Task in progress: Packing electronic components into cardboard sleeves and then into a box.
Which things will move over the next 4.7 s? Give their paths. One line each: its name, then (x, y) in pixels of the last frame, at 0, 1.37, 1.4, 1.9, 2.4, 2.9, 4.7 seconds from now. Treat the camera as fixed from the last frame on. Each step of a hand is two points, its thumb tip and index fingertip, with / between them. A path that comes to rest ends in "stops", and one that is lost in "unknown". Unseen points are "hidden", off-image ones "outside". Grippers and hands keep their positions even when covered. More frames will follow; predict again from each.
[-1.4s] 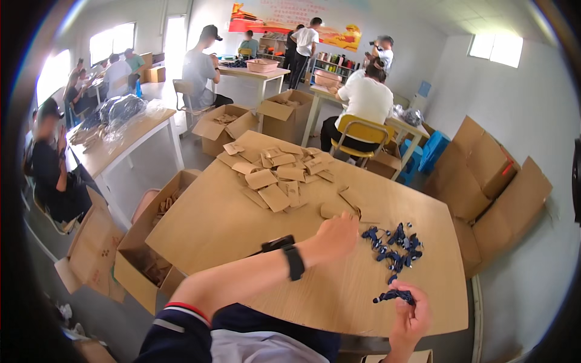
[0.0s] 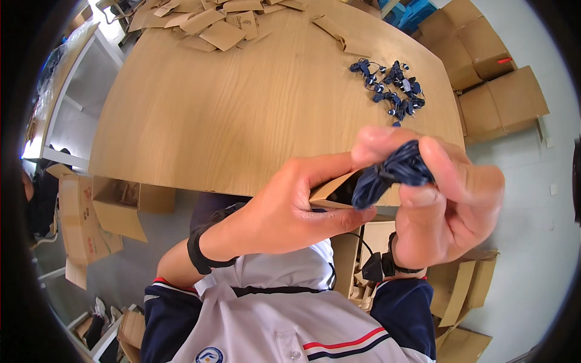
brown cardboard sleeve: (334, 193) (322, 152) (324, 150) (364, 160) (339, 161) (353, 182) hidden
left hand: (366, 218)/(373, 185) (333, 155)/(359, 151) (327, 142)/(362, 141) (342, 196)/(364, 163) (316, 227)/(338, 215) (333, 205)/(297, 189) (354, 176)/(358, 162)
right hand: (409, 192)/(429, 156) (356, 199)/(369, 164) (347, 200)/(357, 167) (345, 196)/(353, 180) (322, 202)/(318, 122) (314, 201)/(300, 176) (356, 168)/(368, 161)

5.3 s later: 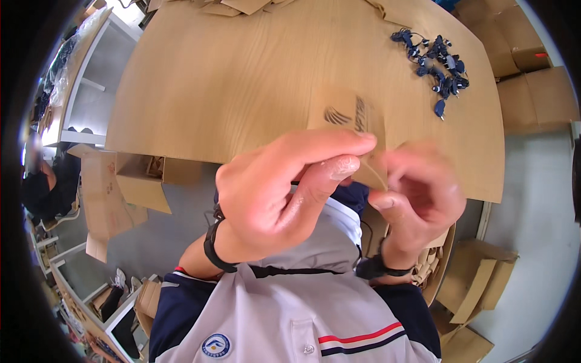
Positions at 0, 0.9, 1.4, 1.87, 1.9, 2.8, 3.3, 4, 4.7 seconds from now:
brown cardboard sleeve: (350, 127) (415, 224) (469, 230) hidden hidden hidden hidden hidden hidden
coiled dark blue earphones: (440, 106) (440, 106) (440, 106) (440, 106) (440, 106) (529, 86) (517, 120) (465, 89) (485, 18)
brown cardboard sleeve: (213, 12) (213, 12) (213, 12) (213, 12) (213, 12) (213, 12) (213, 12) (213, 12) (235, 7)
left hand: (344, 152)/(359, 137) (370, 248)/(418, 200) (381, 236)/(424, 189) (289, 162)/(284, 104) (291, 162)/(286, 104) (404, 146)/(426, 71) (446, 107)/(464, 81) (417, 123)/(413, 94) (217, 16)/(230, 2)
right hand: (361, 177)/(382, 143) (336, 222)/(325, 198) (455, 220)/(478, 206) (426, 251)/(447, 251) (434, 245)/(455, 245) (552, 95)/(538, 77) (506, 128)/(492, 96) (479, 99)/(487, 85) (500, 35)/(507, 11)

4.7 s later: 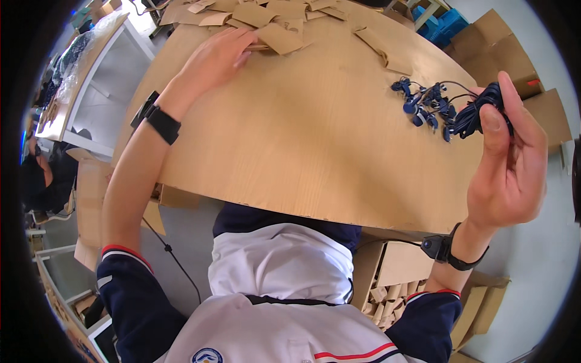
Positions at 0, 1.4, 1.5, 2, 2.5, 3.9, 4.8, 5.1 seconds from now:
coiled dark blue earphones: (479, 111) (357, 191) (336, 195) hidden hidden hidden hidden hidden
brown cardboard sleeve: (255, 45) (342, 208) (328, 207) (315, 199) (331, 173) (355, 247) (367, 205) (376, 262)
left hand: (238, 51)/(252, 39) (375, 224)/(386, 197) (365, 225)/(375, 202) (331, 219)/(336, 201) (332, 146)/(372, 148) (324, 269)/(319, 239) (361, 212)/(335, 206) (368, 252)/(373, 177)
right hand: (491, 107)/(503, 82) (377, 204)/(356, 178) (352, 214)/(341, 183) (336, 207)/(340, 189) (334, 216)/(345, 183) (343, 264)/(317, 260) (326, 209)/(340, 179) (334, 244)/(343, 222)

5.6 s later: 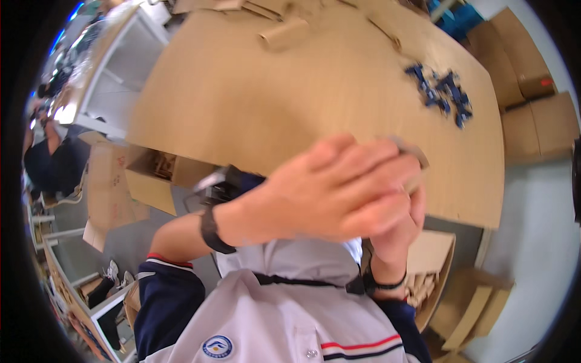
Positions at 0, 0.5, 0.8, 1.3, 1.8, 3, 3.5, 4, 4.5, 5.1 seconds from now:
brown cardboard sleeve: (411, 163) (390, 214) (391, 178) (409, 191) (412, 173) (359, 247) (393, 237) (372, 198) (367, 180) (369, 172)
left hand: (382, 194)/(389, 199) (375, 216)/(422, 181) (392, 181)/(417, 150) (402, 179)/(410, 178) (405, 220)/(422, 197) (367, 230)/(384, 229) (366, 252)/(398, 219) (359, 203)/(389, 169) (354, 198)/(364, 145) (356, 180)/(370, 143)
right hand: (391, 187)/(392, 145) (406, 190)/(417, 171) (405, 186)/(406, 185) (406, 189)/(419, 172) (419, 204)/(419, 187) (340, 280)/(327, 234) (402, 245)/(373, 229) (385, 177)/(361, 174) (378, 163)/(364, 169) (370, 167)/(363, 155)

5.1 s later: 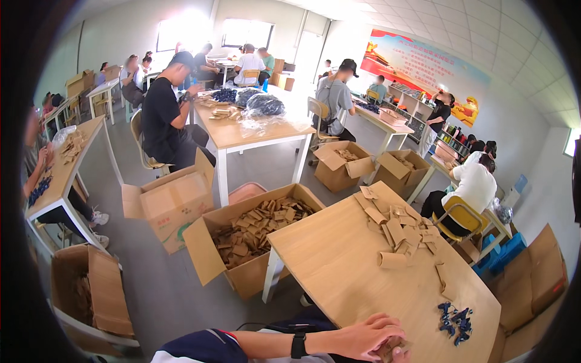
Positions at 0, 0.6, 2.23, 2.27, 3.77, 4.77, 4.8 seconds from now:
left hand: (382, 349)/(404, 331) (387, 356)/(407, 336) (396, 357)/(414, 335) (395, 357)/(413, 335) (396, 360)/(412, 334) (364, 356)/(379, 337) (362, 357)/(379, 335)
right hand: (391, 347)/(388, 341) (385, 340)/(383, 332) (352, 315)/(354, 306) (352, 315)/(353, 306) (350, 320)/(355, 306) (372, 344)/(379, 330) (368, 343)/(377, 327)

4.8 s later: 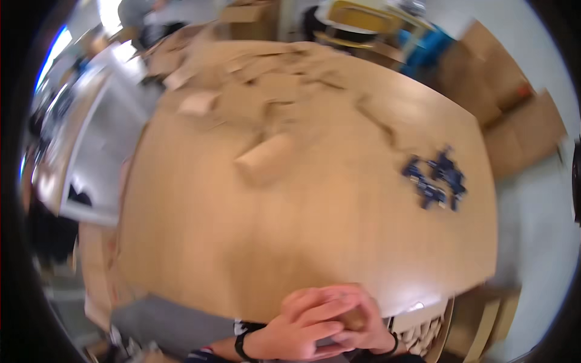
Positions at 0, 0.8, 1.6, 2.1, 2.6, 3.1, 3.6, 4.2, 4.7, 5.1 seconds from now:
brown cardboard sleeve: (352, 319) hidden hidden (333, 311) (326, 309) (327, 320) (341, 308) (348, 319) (357, 290) (365, 305)
left hand: (340, 340)/(339, 324) (355, 309)/(346, 300) (365, 357)/(370, 331) (337, 344)/(315, 288) (312, 324)/(286, 281) (312, 361)/(289, 271) (333, 356)/(305, 281) outside/(328, 297) (325, 283)/(296, 254) (325, 293)/(304, 267)
right hand: (331, 338)/(336, 289) (356, 312)/(352, 278) (361, 277)/(353, 258) (353, 333)/(349, 279) (324, 348)/(350, 278) (333, 361)/(366, 284) (356, 332)/(382, 276) (362, 338)/(406, 282) (396, 293)/(388, 240) (388, 309)/(404, 260)

